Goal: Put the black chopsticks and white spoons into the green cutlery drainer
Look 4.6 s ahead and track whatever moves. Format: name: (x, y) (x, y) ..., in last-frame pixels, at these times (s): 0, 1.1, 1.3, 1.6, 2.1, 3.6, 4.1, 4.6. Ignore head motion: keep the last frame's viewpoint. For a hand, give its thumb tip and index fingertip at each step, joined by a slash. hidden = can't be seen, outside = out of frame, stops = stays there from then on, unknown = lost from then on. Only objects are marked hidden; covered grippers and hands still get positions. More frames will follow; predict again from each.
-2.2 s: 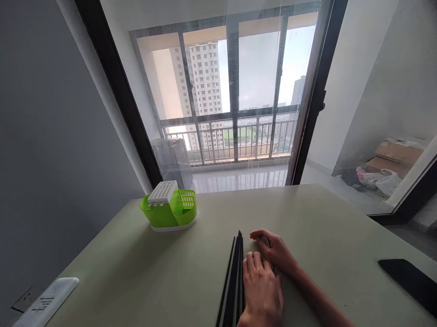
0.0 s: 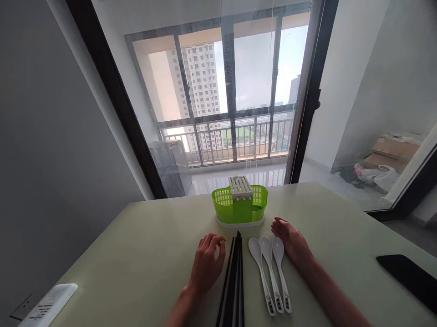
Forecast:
pair of black chopsticks: (227, 280) (208, 278) (190, 258) (188, 269) (199, 260) (215, 243) stops
left hand: (223, 244)/(227, 245) (210, 262)/(209, 257) (199, 251)/(199, 251) (195, 255)/(198, 256) (207, 250)/(212, 249) (206, 241)/(209, 242) (206, 242)/(208, 241) (204, 241)/(205, 239)
right hand: (279, 222)/(278, 220) (274, 223)/(272, 223) (280, 222)/(277, 221) (276, 225)/(272, 223) (273, 224)/(270, 224) (249, 244)/(245, 247) (249, 243)/(246, 246) (249, 243)/(246, 240)

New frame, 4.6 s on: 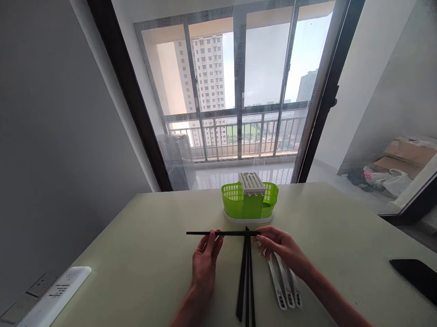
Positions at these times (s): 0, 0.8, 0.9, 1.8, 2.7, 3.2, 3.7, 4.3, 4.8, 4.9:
pair of black chopsticks: (223, 233) (224, 234) (224, 234) (204, 186) (235, 176) stops
pair of black chopsticks: (242, 274) (242, 274) (242, 274) (242, 274) (242, 274) (242, 274) (242, 274) (242, 274) (236, 262) (234, 263)
left hand: (214, 233)/(214, 231) (216, 234)/(215, 232) (216, 234)/(215, 233) (198, 181)/(198, 182) (238, 172)/(235, 173) (239, 173)/(236, 176) (211, 173)/(210, 173) (239, 242)/(236, 240) (239, 258)/(235, 251) (236, 258)/(232, 251)
right hand: (260, 237)/(255, 234) (262, 232)/(259, 240) (262, 232)/(259, 240) (261, 233)/(254, 227) (259, 230)/(253, 235) (260, 229)/(254, 235) (261, 229)/(255, 234) (268, 223)/(263, 228) stops

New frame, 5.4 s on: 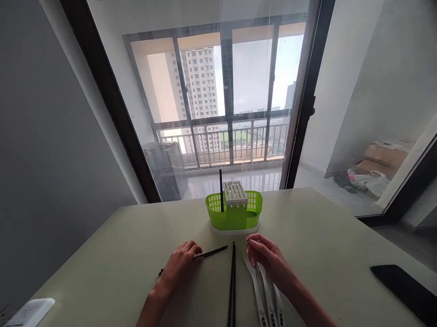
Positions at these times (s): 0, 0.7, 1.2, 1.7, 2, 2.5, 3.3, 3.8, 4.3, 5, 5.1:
pair of black chopsticks: (194, 259) (202, 242) (205, 245) (207, 242) (207, 242) (207, 242) (206, 239) (206, 240) (207, 240) (202, 183) (209, 189)
left hand: (199, 257)/(202, 257) (199, 235)/(201, 236) (202, 240)/(201, 241) (204, 240)/(207, 239) (205, 240)/(208, 239) (205, 241)/(209, 239) (201, 238)/(201, 237) (201, 238)/(204, 238) (195, 237)/(196, 236) (202, 179)/(199, 180) (212, 184)/(209, 184)
right hand: (251, 240)/(247, 243) (245, 247)/(241, 251) (234, 258)/(226, 260) (238, 251)/(232, 253) (240, 251)/(233, 254) (240, 251)/(234, 256) (245, 245)/(236, 247) (241, 248)/(240, 257) (241, 248)/(240, 257) (243, 242)/(243, 253) (244, 240)/(244, 253)

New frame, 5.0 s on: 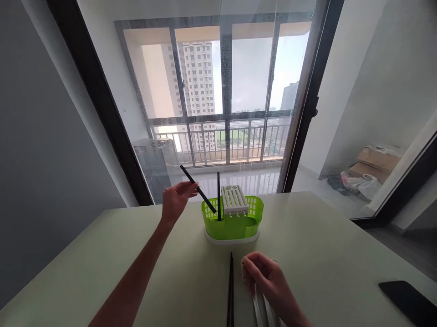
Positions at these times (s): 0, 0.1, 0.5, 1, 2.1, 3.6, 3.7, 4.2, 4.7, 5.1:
pair of black chopsticks: (198, 189) (206, 195) (213, 196) (217, 197) stops
pair of black chopsticks: (231, 292) (231, 292) (231, 292) (231, 292) (232, 298) (212, 251) stops
left hand: (199, 185)/(196, 185) (209, 190)/(206, 189) (217, 191)/(215, 191) (206, 190)/(205, 190) (231, 301)/(226, 291) (203, 251)/(207, 250) (204, 251)/(207, 250) (203, 249)/(206, 247) stops
right hand: (245, 260)/(244, 273) (246, 258)/(245, 272) (245, 256)/(245, 271) (245, 256)/(245, 271) (260, 254)/(257, 266) (230, 296)/(226, 278) (230, 294)/(223, 275) (237, 274)/(230, 278) stops

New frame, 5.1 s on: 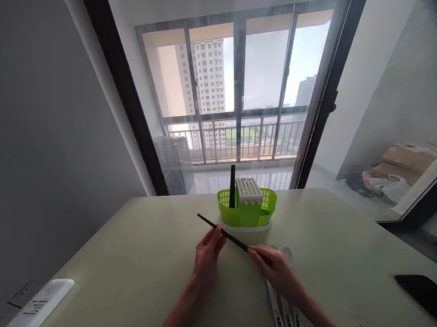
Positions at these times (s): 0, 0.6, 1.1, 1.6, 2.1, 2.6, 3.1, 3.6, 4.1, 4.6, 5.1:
pair of black chopsticks: (225, 233) (199, 183) (226, 185) stops
white spoon: (290, 282) (290, 282) (290, 282) (290, 282) (290, 282) (290, 282) (290, 282) (290, 282) (290, 282) (291, 276) (304, 251)
left hand: (220, 229)/(220, 227) (198, 179)/(195, 177) (232, 182)/(228, 179) (225, 182)/(222, 179) (204, 209)/(202, 213) (205, 230)/(206, 240) (206, 233)/(207, 243) (207, 236)/(208, 247) (208, 238)/(207, 248) stops
right hand: (250, 252)/(242, 253) (250, 250)/(247, 265) (251, 246)/(247, 263) (250, 246)/(247, 263) (254, 245)/(253, 261) (289, 227)/(284, 235) (291, 246)/(287, 245) (286, 249)/(283, 249) (286, 248)/(281, 249) (291, 249)/(283, 247) (317, 230)/(311, 225)

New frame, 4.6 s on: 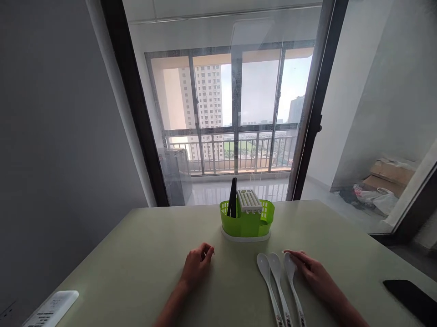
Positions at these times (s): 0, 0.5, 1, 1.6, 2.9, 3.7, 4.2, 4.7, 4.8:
white spoon: (293, 287) (304, 260) (248, 199) (232, 212) (236, 218) (236, 218) (236, 218) (236, 218) hidden
white spoon: (279, 285) (279, 285) (279, 285) (279, 285) (279, 285) (285, 285) (259, 198) (230, 204) (228, 207)
left hand: (213, 248)/(213, 257) (214, 249)/(214, 257) (215, 251)/(216, 258) (214, 253)/(216, 260) (215, 256)/(217, 261) stops
right hand: (292, 258)/(285, 257) (314, 237)/(308, 234) (265, 186)/(260, 183) (239, 208)/(234, 211) (278, 259)/(265, 254) (275, 257)/(284, 262) (268, 184)/(267, 183) (231, 197)/(234, 199) (229, 203)/(230, 206)

